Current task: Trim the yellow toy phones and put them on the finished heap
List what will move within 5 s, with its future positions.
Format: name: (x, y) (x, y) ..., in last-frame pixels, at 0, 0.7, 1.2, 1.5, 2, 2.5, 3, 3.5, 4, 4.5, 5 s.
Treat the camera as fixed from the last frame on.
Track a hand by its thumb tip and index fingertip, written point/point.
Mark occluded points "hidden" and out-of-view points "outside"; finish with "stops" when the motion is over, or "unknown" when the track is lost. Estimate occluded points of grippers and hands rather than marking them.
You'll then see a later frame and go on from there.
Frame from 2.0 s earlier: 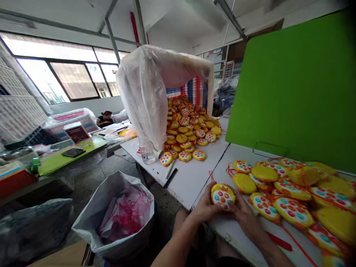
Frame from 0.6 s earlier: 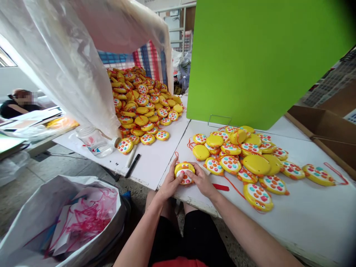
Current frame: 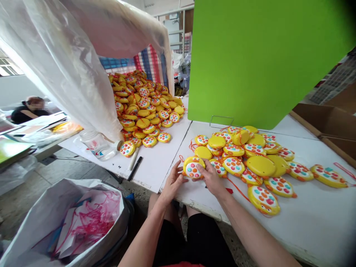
yellow toy phone: (194, 168) (185, 172) (187, 174) (187, 175) (186, 175) (205, 162) (258, 140) stops
yellow toy phone: (164, 137) (164, 137) (164, 137) (164, 137) (164, 137) (164, 137) (164, 137) (170, 139) (183, 167) (181, 170) (179, 172)
left hand: (182, 174)/(181, 160) (191, 182)/(180, 160) (182, 172)/(182, 162) (193, 185)/(181, 160) (192, 184)/(181, 160) (180, 170)/(177, 159) (179, 159)/(183, 160) (172, 143)/(173, 137) (176, 168)/(168, 159) (186, 177)/(175, 158) (175, 167)/(176, 161)
right hand: (196, 165)/(195, 161) (190, 171)/(187, 162) (190, 174)/(187, 162) (191, 172)/(187, 164) (196, 167)/(187, 163) (207, 160)/(207, 150) (184, 167)/(189, 176) (179, 178)/(177, 167) (187, 165)/(186, 156) (185, 169)/(183, 158) (191, 164)/(182, 160)

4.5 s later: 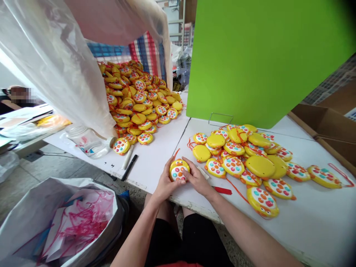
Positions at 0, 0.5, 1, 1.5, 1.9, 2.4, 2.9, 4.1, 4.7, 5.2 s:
yellow toy phone: (179, 171) (177, 172) (176, 171) (177, 172) (177, 171) (189, 190) (188, 190) (185, 187) stops
red-handled knife: (221, 190) (221, 190) (221, 190) (221, 190) (221, 190) (213, 188) (214, 193) (196, 186) stops
left hand: (184, 178)/(174, 157) (174, 167)/(174, 161) (172, 166)/(172, 160) (174, 167)/(173, 162) (172, 166)/(171, 160) (185, 180)/(189, 173) (197, 201)/(190, 174) (193, 194)/(187, 171) stops
right hand: (184, 170)/(182, 157) (191, 164)/(180, 159) (183, 175)/(180, 158) (187, 165)/(181, 162) (188, 164)/(182, 162) (218, 192)/(212, 186) (217, 194)/(216, 191) (203, 187)/(197, 188) (203, 188)/(197, 190) (201, 186)/(196, 186)

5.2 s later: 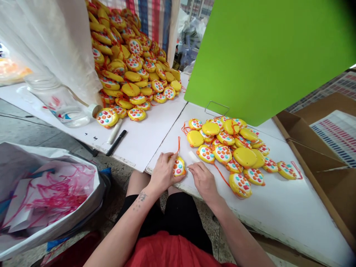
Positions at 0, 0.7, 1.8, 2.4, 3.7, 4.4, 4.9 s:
yellow toy phone: (178, 168) (177, 167) (178, 168) (185, 173) (179, 183) (246, 143) (246, 143)
yellow toy phone: (137, 114) (137, 114) (137, 114) (137, 114) (137, 114) (135, 113) (155, 129)
red-handled knife: (189, 168) (189, 170) (189, 172) (205, 166) stops
left hand: (184, 174)/(179, 154) (184, 174)/(179, 155) (184, 175)/(180, 155) (193, 191)/(187, 157) (170, 169)/(175, 172) (146, 127)/(142, 116) (153, 137)/(156, 134)
right hand: (192, 169)/(186, 168) (192, 169)/(187, 170) (193, 171)/(187, 172) (193, 169)/(188, 159) (188, 180)/(177, 179) (183, 159)/(177, 157) (177, 158)/(174, 148)

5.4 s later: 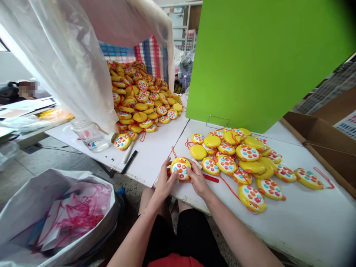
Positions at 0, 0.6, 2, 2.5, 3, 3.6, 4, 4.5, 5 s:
yellow toy phone: (181, 168) (177, 174) (185, 183) (186, 183) (188, 183) stops
red-handled knife: (210, 178) (210, 178) (200, 174) (202, 182) (200, 177) (198, 178) stops
left hand: (176, 170)/(170, 159) (175, 170)/(173, 161) (188, 182)/(186, 169) (188, 182)/(186, 171) (189, 181)/(187, 171) stops
right hand: (187, 166)/(184, 159) (182, 173)/(179, 160) (206, 179)/(200, 173) (206, 184)/(207, 183) (204, 179)/(199, 178) (201, 178)/(195, 178) stops

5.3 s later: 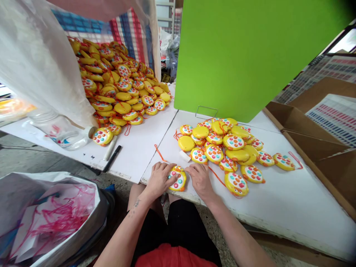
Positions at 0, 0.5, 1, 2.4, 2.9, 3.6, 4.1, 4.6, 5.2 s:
yellow toy phone: (177, 179) (177, 180) (178, 183) (177, 181) (181, 178) (179, 183) (176, 182) (177, 186) (189, 165)
red-handled knife: (185, 170) (186, 171) (187, 174) (193, 167) (190, 165) stops
left hand: (178, 175)/(177, 166) (178, 176)/(178, 166) (178, 175)/(180, 168) (176, 174)/(178, 167) (180, 177)/(176, 161) (185, 195)/(175, 166) (173, 182)/(169, 164) (176, 181)/(174, 174) (157, 174)/(158, 163)
right hand: (190, 171)/(183, 170) (191, 170)/(185, 170) (192, 173)/(186, 174) (197, 169)/(191, 165) (188, 174)/(185, 161) (184, 179)/(180, 168) (180, 191)/(180, 166) (188, 175)/(171, 186) (198, 160)/(188, 162)

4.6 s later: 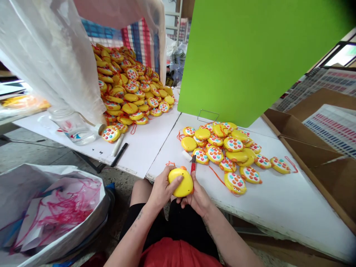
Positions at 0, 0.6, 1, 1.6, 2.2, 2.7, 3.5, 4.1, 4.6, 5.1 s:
yellow toy phone: (180, 182) (191, 163) (228, 126) stops
yellow toy phone: (111, 133) (111, 133) (111, 133) (111, 133) (149, 141) (162, 157) (160, 159) (172, 146) (197, 141) (197, 141)
yellow toy phone: (121, 128) (121, 128) (121, 128) (121, 128) (121, 128) (121, 128) (121, 128) (121, 128) (116, 128) (131, 137)
black marker pen: (120, 155) (120, 155) (121, 147) (156, 136) stops
left hand: (180, 176)/(178, 170) (162, 170)/(163, 160) (134, 156)/(134, 147) (151, 143)/(149, 137) (148, 149)/(150, 133) (160, 157)/(152, 146) (158, 157)/(156, 149) (152, 156)/(152, 149) (127, 134)/(121, 126) (133, 138)/(129, 138)
right hand: (192, 171)/(175, 181) (201, 158)/(191, 160) (177, 153)/(174, 151) (161, 165)/(154, 164) (161, 160)/(162, 145) (168, 152)/(164, 149) (167, 153)/(162, 148) (180, 145)/(174, 140) (161, 160)/(157, 157) (160, 163)/(158, 156)

